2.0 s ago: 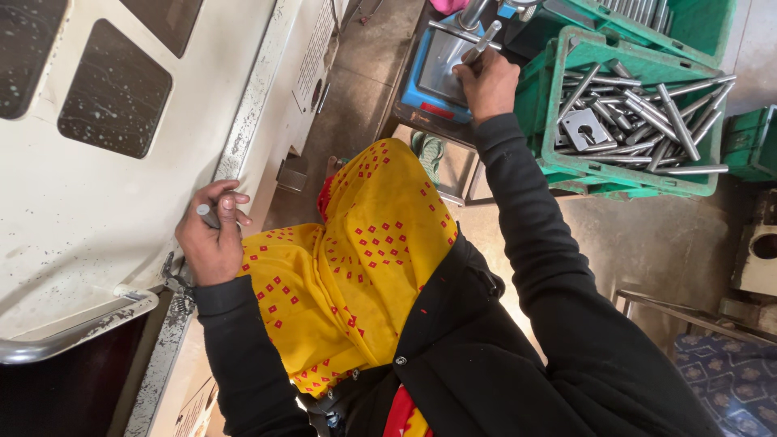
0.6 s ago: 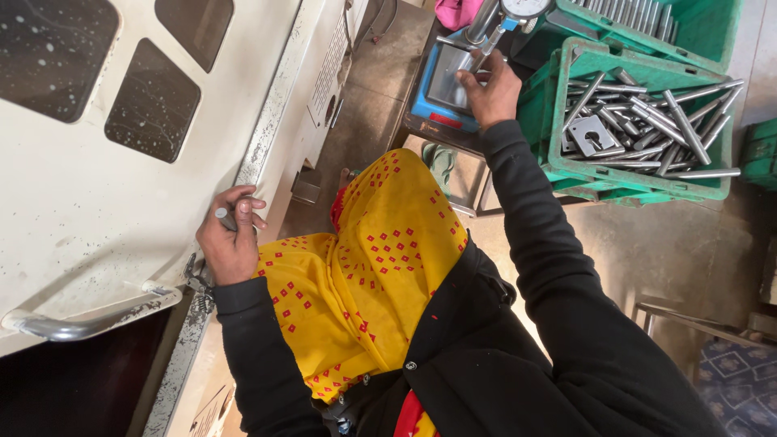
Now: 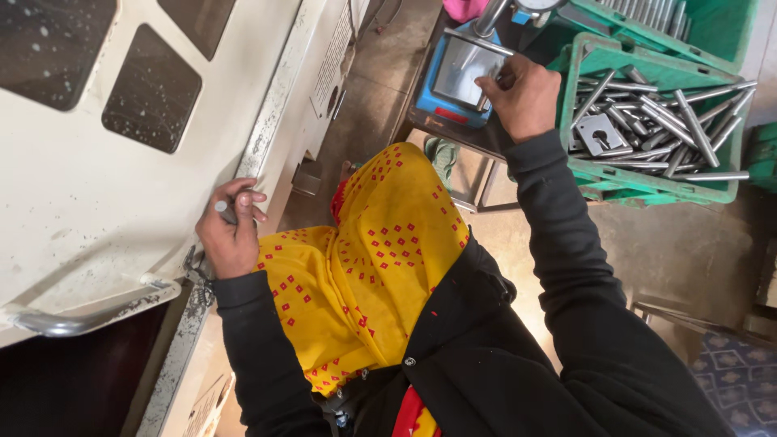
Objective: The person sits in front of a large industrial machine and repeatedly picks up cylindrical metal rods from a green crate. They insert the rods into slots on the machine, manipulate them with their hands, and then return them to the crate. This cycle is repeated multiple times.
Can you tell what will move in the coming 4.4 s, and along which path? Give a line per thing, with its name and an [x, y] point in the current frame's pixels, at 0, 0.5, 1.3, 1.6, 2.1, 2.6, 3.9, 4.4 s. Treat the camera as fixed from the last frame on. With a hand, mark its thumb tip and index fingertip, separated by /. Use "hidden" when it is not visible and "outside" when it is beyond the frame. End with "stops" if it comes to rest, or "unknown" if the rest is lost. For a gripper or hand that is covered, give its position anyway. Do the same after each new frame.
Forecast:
steel rod: [495, 85] [492, 77] [495, 68] [497, 50] [496, 46] [492, 46] hidden hidden
steel rod: [226, 211] [225, 212] [227, 214] [228, 213] [227, 212] [224, 210] [280, 237] [368, 255]
metal gauge plate with keyhole slot: [600, 134] [600, 134] [600, 134] [600, 134] [600, 134] [600, 134] [588, 135] [566, 155]
left hand: [246, 189]/[251, 182] [247, 191]/[251, 184] [247, 192]/[251, 186] [247, 192]/[252, 185] [248, 190]/[251, 184] [245, 188]/[249, 182] [274, 201]/[285, 199] [370, 210]/[351, 182]
right hand: [479, 78]/[501, 75] [482, 84]/[491, 81] [474, 90]/[484, 84] [475, 75]/[485, 67] [473, 71]/[484, 64] [476, 64]/[493, 52] [593, 147]/[615, 144] [557, 172]/[574, 162]

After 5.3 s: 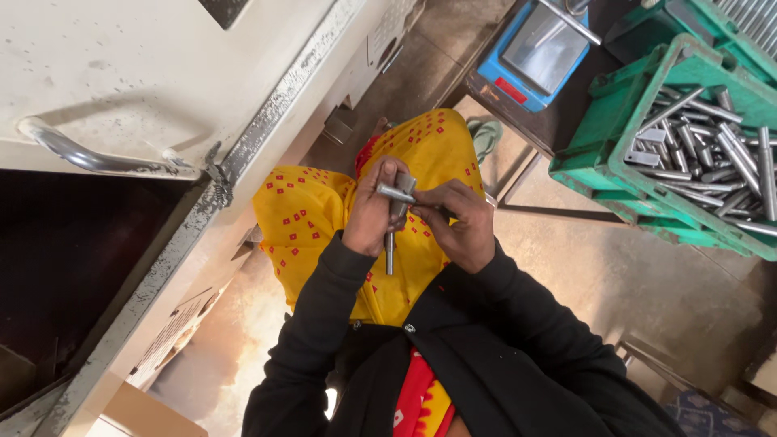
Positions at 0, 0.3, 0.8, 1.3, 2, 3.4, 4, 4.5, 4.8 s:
steel rod: [410, 198] [407, 204] [411, 219] [401, 203] [422, 217] hidden [638, 155] [682, 149] [498, 189]
steel rod: [390, 245] [391, 247] [387, 251] [385, 249] [391, 248] [436, 251] [396, 253] [390, 246] [424, 244]
metal gauge plate with keyhole slot: [403, 189] [406, 194] [408, 204] [383, 194] [390, 198] [490, 201] [701, 160] [689, 162] [681, 163]
slotted metal gauge block: [646, 146] [646, 146] [646, 146] [646, 146] [646, 146] [646, 146] [574, 168] [514, 186] [479, 197]
left hand: [388, 162]/[406, 179] [391, 169]/[409, 184] [396, 179]/[411, 198] [373, 176]/[388, 190] [375, 173]/[393, 186] [456, 192]/[464, 199] [408, 196]/[414, 204] [402, 194]/[407, 202] [434, 179]/[449, 182]
right hand: [417, 212]/[420, 196] [391, 229]/[416, 209] [401, 233]/[403, 220] [416, 216]/[406, 192] [409, 219]/[417, 199] [490, 213]/[487, 203] [620, 168]/[654, 136] [666, 159]/[676, 171] [498, 195]/[494, 183]

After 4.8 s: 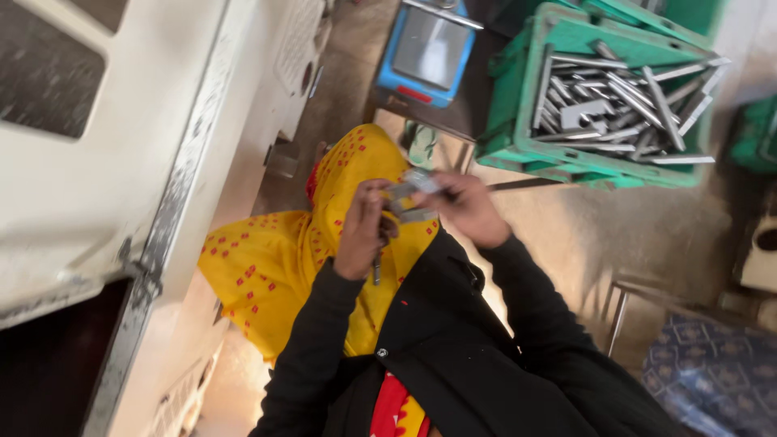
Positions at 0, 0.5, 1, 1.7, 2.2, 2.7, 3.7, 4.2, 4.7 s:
steel rod: [430, 186] [348, 213] [339, 224] [395, 249] [342, 222] [354, 227] [636, 1] outside hidden
steel rod: [376, 260] [365, 275] [353, 284] [347, 282] [343, 281] [332, 283] [313, 287] [310, 289] [358, 246]
slotted metal gauge block: [408, 203] [353, 220] [343, 229] [343, 222] [335, 225] [352, 225] [310, 236] [288, 245] [335, 212]
left hand: [366, 195]/[382, 194] [338, 195]/[359, 198] [332, 198]/[354, 209] [329, 199]/[352, 205] [322, 199]/[345, 207] [336, 203]/[357, 211] [285, 218]/[303, 224] [261, 237]/[277, 240] [299, 205]/[313, 196]
right hand: [431, 192]/[425, 181] [369, 221]/[365, 207] [366, 228]/[359, 219] [355, 242]/[380, 222] [360, 227]/[353, 212] [362, 246]/[366, 223] outside outside [375, 228]/[365, 202]

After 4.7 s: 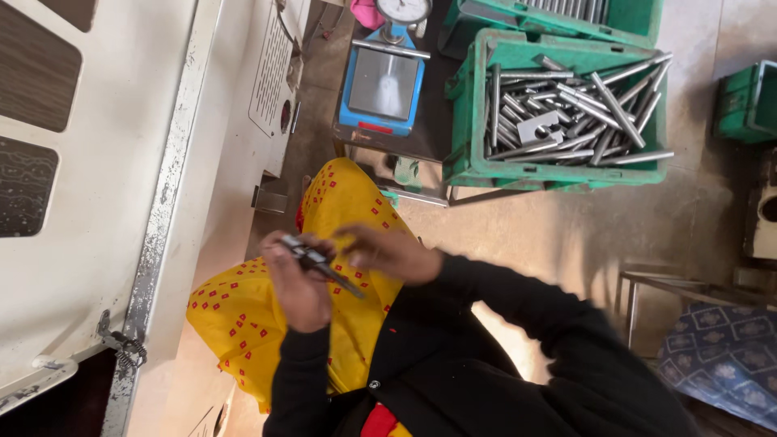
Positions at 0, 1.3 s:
steel rod: [340, 280] [287, 285]
slotted metal gauge block: [306, 254] [544, 72]
left hand: [275, 249]/[289, 237] [266, 282]/[272, 273]
right hand: [354, 260]/[342, 235] [529, 81]/[536, 64]

